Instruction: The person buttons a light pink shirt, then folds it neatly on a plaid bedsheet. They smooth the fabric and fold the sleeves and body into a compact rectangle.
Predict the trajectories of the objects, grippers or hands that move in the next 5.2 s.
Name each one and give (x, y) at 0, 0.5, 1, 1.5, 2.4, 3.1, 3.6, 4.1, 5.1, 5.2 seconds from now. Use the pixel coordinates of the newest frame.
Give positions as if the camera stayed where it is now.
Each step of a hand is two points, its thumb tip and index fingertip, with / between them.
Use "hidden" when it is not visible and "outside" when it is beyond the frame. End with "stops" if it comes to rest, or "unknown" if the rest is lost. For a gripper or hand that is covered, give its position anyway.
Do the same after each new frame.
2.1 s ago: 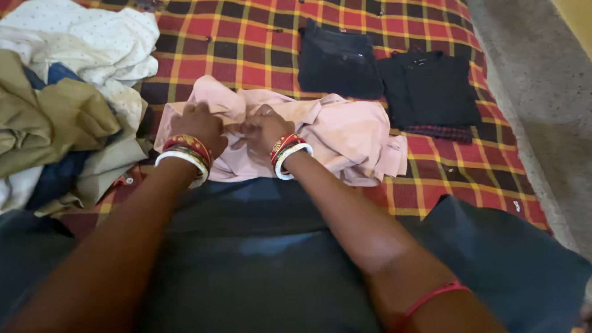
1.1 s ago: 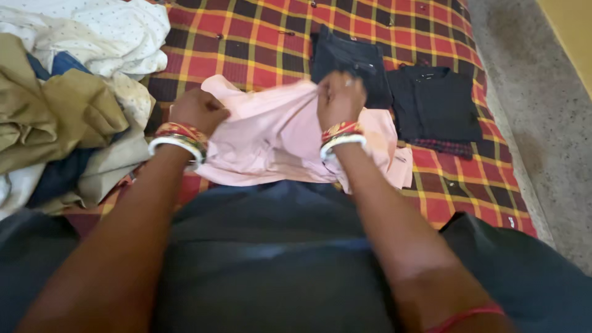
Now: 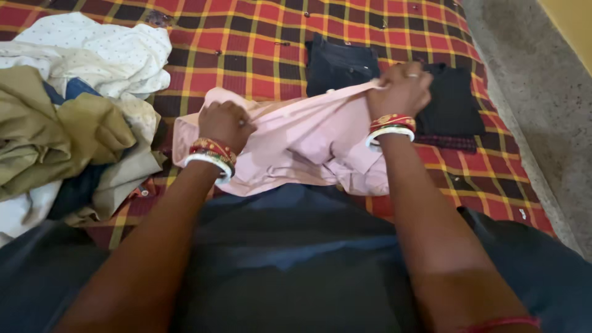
left hand: (254, 129)/(245, 125) (254, 142)/(254, 141) (250, 141)/(249, 135) (241, 132)/(237, 130) (254, 142)/(244, 133) (248, 146)/(240, 154) (247, 143)/(243, 141) (251, 136)/(246, 130) (252, 148)/(248, 138) (251, 148)/(248, 141)
right hand: (377, 86)/(382, 84) (262, 143)/(267, 133) (269, 145)/(273, 139) (279, 135)/(279, 130) (264, 145)/(270, 142) (257, 154)/(257, 144) (257, 150)/(261, 146) stops

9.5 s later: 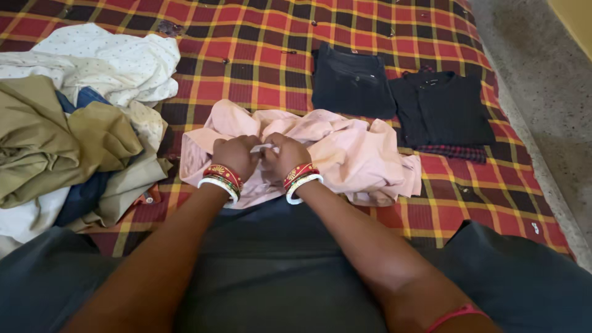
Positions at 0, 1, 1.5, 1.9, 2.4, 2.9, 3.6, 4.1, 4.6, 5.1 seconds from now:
left hand: (258, 152)/(256, 146) (257, 146)/(258, 131) (264, 156)/(258, 151) (264, 144)/(259, 141) (256, 148)/(250, 147) (247, 149)/(246, 147) (252, 145)/(248, 147) (252, 144)/(250, 143) (250, 138)/(246, 135) (255, 140)/(252, 138)
right hand: (265, 151)/(267, 146) (269, 159)/(272, 149) (272, 161)/(275, 160) (276, 150)/(275, 146) (263, 160)/(263, 148) (264, 159)/(265, 146) (261, 153)/(263, 147) (263, 151)/(263, 146) (262, 150)/(263, 147) (264, 146)/(265, 144)

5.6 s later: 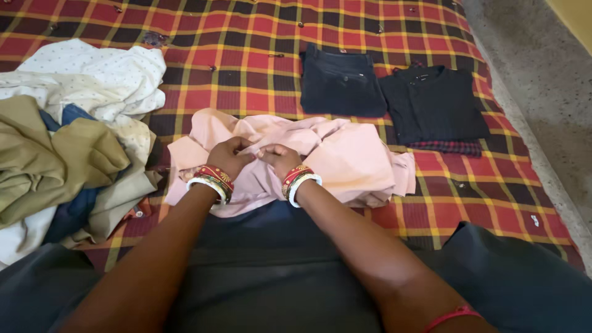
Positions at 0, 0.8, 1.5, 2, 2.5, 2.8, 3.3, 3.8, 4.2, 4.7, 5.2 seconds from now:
left hand: (254, 156)/(251, 147) (252, 154)/(249, 149) (250, 150)/(247, 144) (206, 157)/(208, 150) (248, 160)/(239, 141) (251, 161)/(248, 148) (254, 154)/(250, 148) (257, 155)/(250, 147) (259, 161)/(256, 153) (261, 165)/(259, 163) (264, 164)/(259, 163)
right hand: (259, 153)/(258, 153) (259, 155)/(262, 148) (255, 156)/(259, 152) (276, 163)/(280, 155) (256, 170)/(261, 157) (264, 169)/(264, 162) (261, 159)/(264, 157) (262, 160)/(267, 159) (264, 165)/(266, 147) (267, 168)/(273, 160) (268, 167)/(272, 163)

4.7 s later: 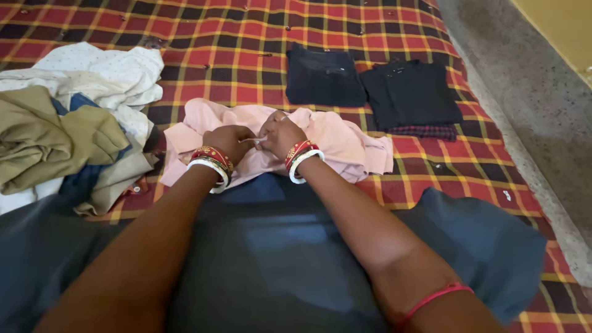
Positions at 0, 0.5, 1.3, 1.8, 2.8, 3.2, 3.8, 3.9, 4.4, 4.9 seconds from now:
left hand: (253, 143)/(251, 142) (255, 141)/(251, 142) (250, 146)/(246, 143) (243, 135)/(241, 138) (219, 139)/(223, 138) (246, 149)/(240, 148) (241, 150)/(239, 151) (243, 154)/(242, 154) (245, 165)/(239, 168) (248, 167)/(246, 169)
right hand: (259, 146)/(264, 138) (259, 144)/(263, 141) (256, 148)/(263, 145) (251, 143)/(259, 142) (256, 157)/(260, 149) (256, 148)/(258, 135) (258, 162)/(259, 154) (256, 167)/(258, 155) (256, 169)/(259, 161) (258, 171)/(259, 163)

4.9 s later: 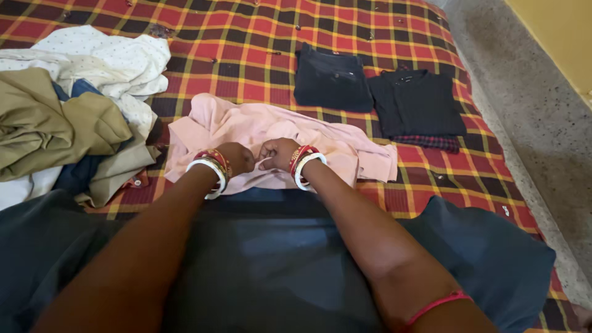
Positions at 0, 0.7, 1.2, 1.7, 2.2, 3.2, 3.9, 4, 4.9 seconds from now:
left hand: (251, 165)/(248, 167) (245, 150)/(248, 146) (252, 147)/(250, 141) (245, 150)/(249, 149) (248, 148)/(246, 141) (248, 140)/(247, 135) (249, 141)/(249, 137) (250, 141)/(251, 138) (260, 140)/(252, 135)
right hand: (261, 170)/(263, 162) (262, 162)/(264, 161) (262, 165)/(265, 162) (260, 158)/(260, 144) (258, 149)/(258, 145) (260, 148)/(261, 140) (260, 146)/(262, 143) (260, 147)/(263, 143) (259, 142)/(265, 138)

